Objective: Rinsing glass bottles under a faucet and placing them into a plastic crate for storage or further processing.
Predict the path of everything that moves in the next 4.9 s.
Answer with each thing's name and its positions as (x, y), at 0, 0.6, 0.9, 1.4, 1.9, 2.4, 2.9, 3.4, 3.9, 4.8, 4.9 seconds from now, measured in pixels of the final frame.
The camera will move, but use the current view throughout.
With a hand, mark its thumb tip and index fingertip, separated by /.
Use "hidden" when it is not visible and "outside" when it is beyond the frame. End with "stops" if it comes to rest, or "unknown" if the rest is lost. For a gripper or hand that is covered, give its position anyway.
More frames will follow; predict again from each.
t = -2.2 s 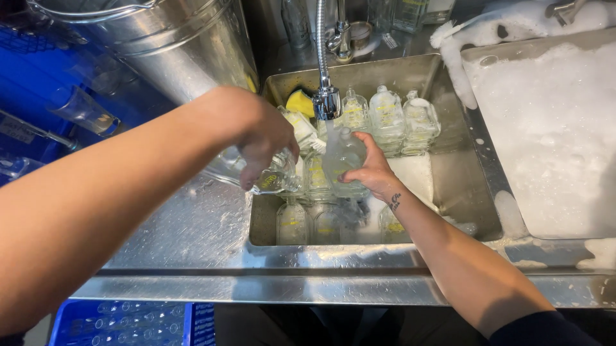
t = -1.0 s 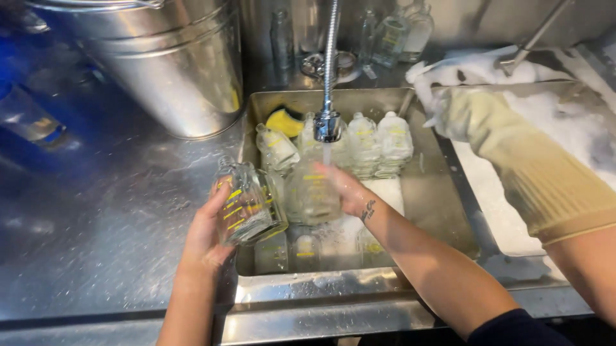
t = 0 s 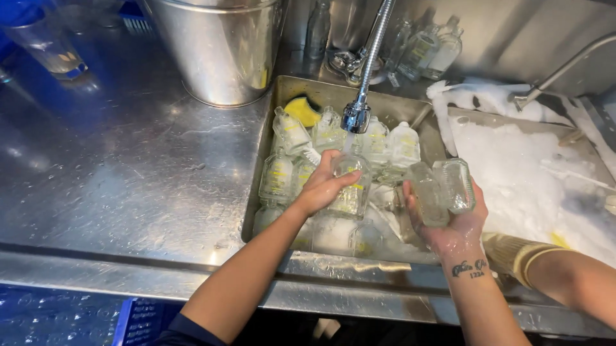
pair of clear glass bottles with yellow print: (348, 185) (312, 191) (288, 168) (262, 149) (142, 137) (165, 118) stops
pair of clear glass bottles with yellow print: (441, 190) (458, 196) (450, 197) (456, 203) (437, 201) (347, 196) (346, 191) (349, 187) (347, 180) (313, 150) (320, 151)
pair of clear glass bottles with yellow print: (368, 240) (368, 240) (368, 240) (368, 240) (368, 240) (368, 240) (368, 240) (366, 242) (354, 237) (351, 189) (351, 185)
left hand: (366, 171)/(349, 157) (303, 206)/(340, 190) (294, 191)/(310, 201) (259, 181)/(269, 142) (152, 144)/(113, 119) (304, 163)/(296, 177) (338, 164)/(346, 179) (334, 157)/(347, 178) (341, 148)/(328, 160) (293, 154)/(339, 146) (294, 148)/(338, 151)
right hand: (462, 173)/(429, 169) (487, 182)/(456, 168) (467, 190)/(443, 181) (473, 192)/(437, 184) (455, 188)/(425, 179) (353, 156)/(332, 171) (367, 195)/(368, 200) (342, 240)/(356, 228) (340, 252)/(348, 235) (333, 210)/(346, 165) (332, 209)/(347, 162)

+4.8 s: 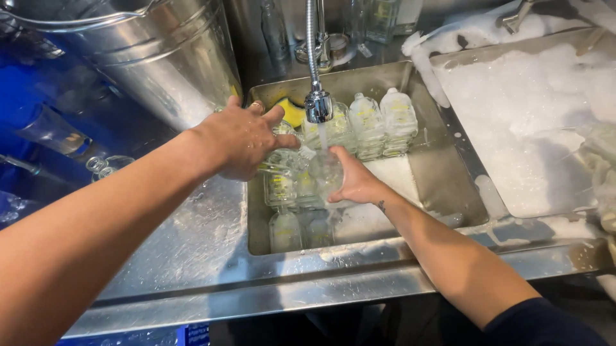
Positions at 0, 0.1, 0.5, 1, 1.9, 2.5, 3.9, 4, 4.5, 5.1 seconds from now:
pair of clear glass bottles with yellow print: (272, 156) (278, 154) (258, 170) (257, 166) (257, 149) (246, 148) (247, 148) (249, 149) stops
left hand: (253, 166)/(299, 144) (251, 160)/(299, 149) (245, 181)/(285, 178) (261, 191)/(269, 133) (237, 141)/(231, 133) (226, 138)/(218, 131) (230, 141)/(221, 133) (231, 141)/(222, 133) (234, 142)/(225, 132) (238, 141)/(228, 131)
right hand: (326, 203)/(329, 155) (325, 201)/(330, 152) (327, 196)/(328, 149) (330, 199)/(331, 154) (322, 198)/(324, 160) (330, 203)/(337, 170) (320, 192)/(331, 155) (321, 193)/(331, 154) stops

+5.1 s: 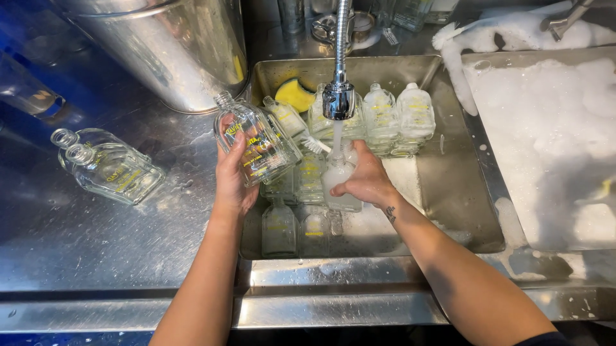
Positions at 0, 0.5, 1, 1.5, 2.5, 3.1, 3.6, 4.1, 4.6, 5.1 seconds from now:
pair of clear glass bottles with yellow print: (258, 141) (258, 141) (258, 141) (258, 140) (249, 138) (235, 137) (254, 144) (331, 174) (337, 173) (338, 172)
pair of clear glass bottles with yellow print: (342, 180) (341, 179) (341, 179) (341, 179) (333, 193) (322, 157) (334, 149) (429, 77) (438, 15) outside
left hand: (243, 132)/(231, 116) (241, 133)/(231, 117) (243, 132)/(233, 117) (242, 133)/(234, 118) (231, 130)/(223, 114) (208, 132)/(219, 118) (224, 134)/(246, 116) (346, 191)/(320, 150) (351, 190)/(330, 145) (351, 189)/(330, 143)
right hand: (332, 193)/(345, 150) (331, 194)/(345, 150) (331, 195)/(345, 150) (331, 194)/(345, 148) (322, 212)/(332, 163) (329, 143)/(324, 138) (358, 123)/(351, 122) (455, 81)/(431, 83) (452, 22)/(419, 15) (455, 0)/outside

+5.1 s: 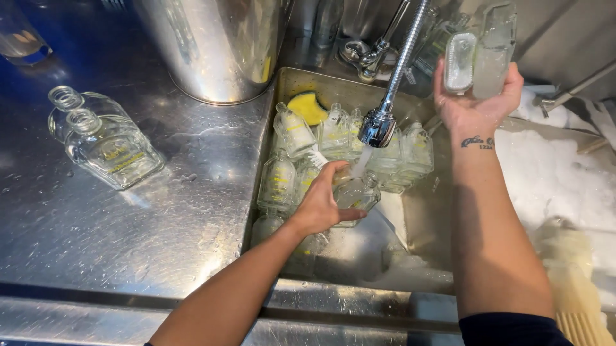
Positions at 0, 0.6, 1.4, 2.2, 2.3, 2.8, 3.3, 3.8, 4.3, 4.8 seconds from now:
pair of clear glass bottles with yellow print: (354, 195) (354, 192) (355, 199) (353, 198) (353, 198) (352, 200) (347, 199) (342, 196) stops
pair of clear glass bottles with yellow print: (480, 56) (463, 85) (451, 102) (451, 104) (452, 104) (448, 104) (446, 105) (444, 102) (444, 104) (437, 103)
left hand: (369, 216)/(348, 164) (360, 218)/(349, 169) (362, 223)/(349, 172) (367, 223)/(353, 172) (370, 223)/(354, 175) (363, 220)/(347, 171) (366, 214)/(344, 168) (358, 212)/(335, 170) (355, 209)/(334, 166) (360, 209)/(336, 164)
right hand: (507, 63)/(474, 52) (501, 98)/(454, 99) (494, 106)/(436, 106) (484, 111)/(434, 108) (482, 112)/(432, 109) (479, 113)/(428, 111) (479, 113)/(427, 114) (471, 113)/(426, 110) (477, 113)/(425, 112) (474, 113)/(421, 121)

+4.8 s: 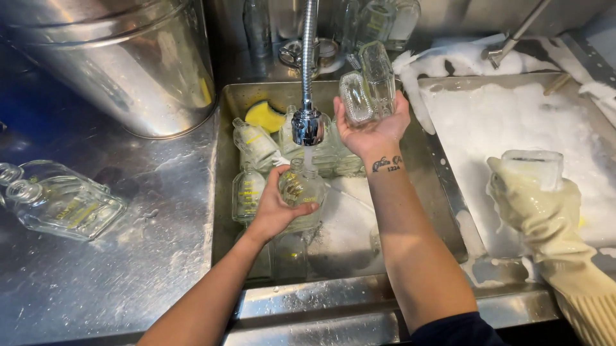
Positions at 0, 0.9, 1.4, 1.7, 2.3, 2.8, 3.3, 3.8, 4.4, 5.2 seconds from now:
pair of clear glass bottles with yellow print: (301, 194) (304, 194) (301, 190) (301, 192) (301, 192) (301, 193) (308, 200) (283, 204) (244, 179) (257, 146)
pair of clear glass bottles with yellow print: (368, 86) (369, 87) (363, 104) (364, 141) (373, 139) (373, 140) (381, 135) (382, 136) (315, 198) (315, 201)
left hand: (319, 205)/(291, 167) (318, 210)/(293, 172) (320, 203)/(292, 167) (318, 202)/(289, 164) (322, 205)/(293, 167) (322, 205)/(292, 166) (318, 189)/(290, 164) (307, 210)/(319, 171) (252, 208)/(292, 172) (258, 170)/(301, 166)
right hand: (400, 89)/(362, 107) (398, 90)/(359, 107) (392, 100)/(357, 115) (390, 136)/(359, 145) (402, 136)/(369, 142) (403, 134)/(370, 138) (411, 131)/(376, 135) (403, 118)/(390, 112) (309, 216)/(317, 170) (310, 221)/(308, 169)

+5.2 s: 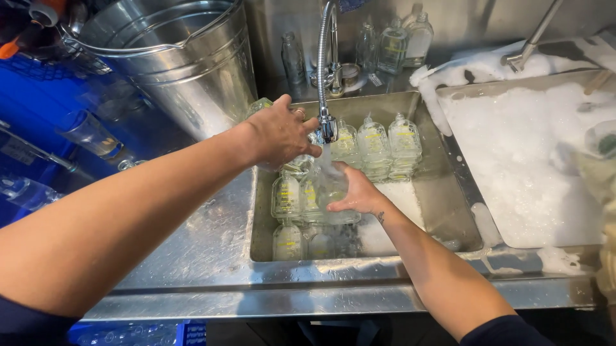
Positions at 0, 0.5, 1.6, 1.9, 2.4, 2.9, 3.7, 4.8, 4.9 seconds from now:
pair of clear glass bottles with yellow print: (279, 139) (285, 133) (282, 128) (281, 125) (282, 124) (286, 122) (271, 124) (271, 192) (271, 193)
left hand: (280, 157)/(315, 156) (285, 149)/(315, 154) (274, 151)/(315, 149) (274, 150)/(316, 148) (274, 150)/(315, 147) (288, 146)/(319, 148) (280, 152)/(298, 143) (250, 203)/(285, 183) (250, 204)/(285, 182)
right hand: (329, 209)/(328, 166) (328, 213)/(330, 169) (329, 211)/(330, 171) (331, 210)/(332, 168) (332, 209)/(334, 167) (329, 209)/(328, 168) (326, 205)/(329, 166) (325, 191)/(340, 158) (326, 191)/(341, 157)

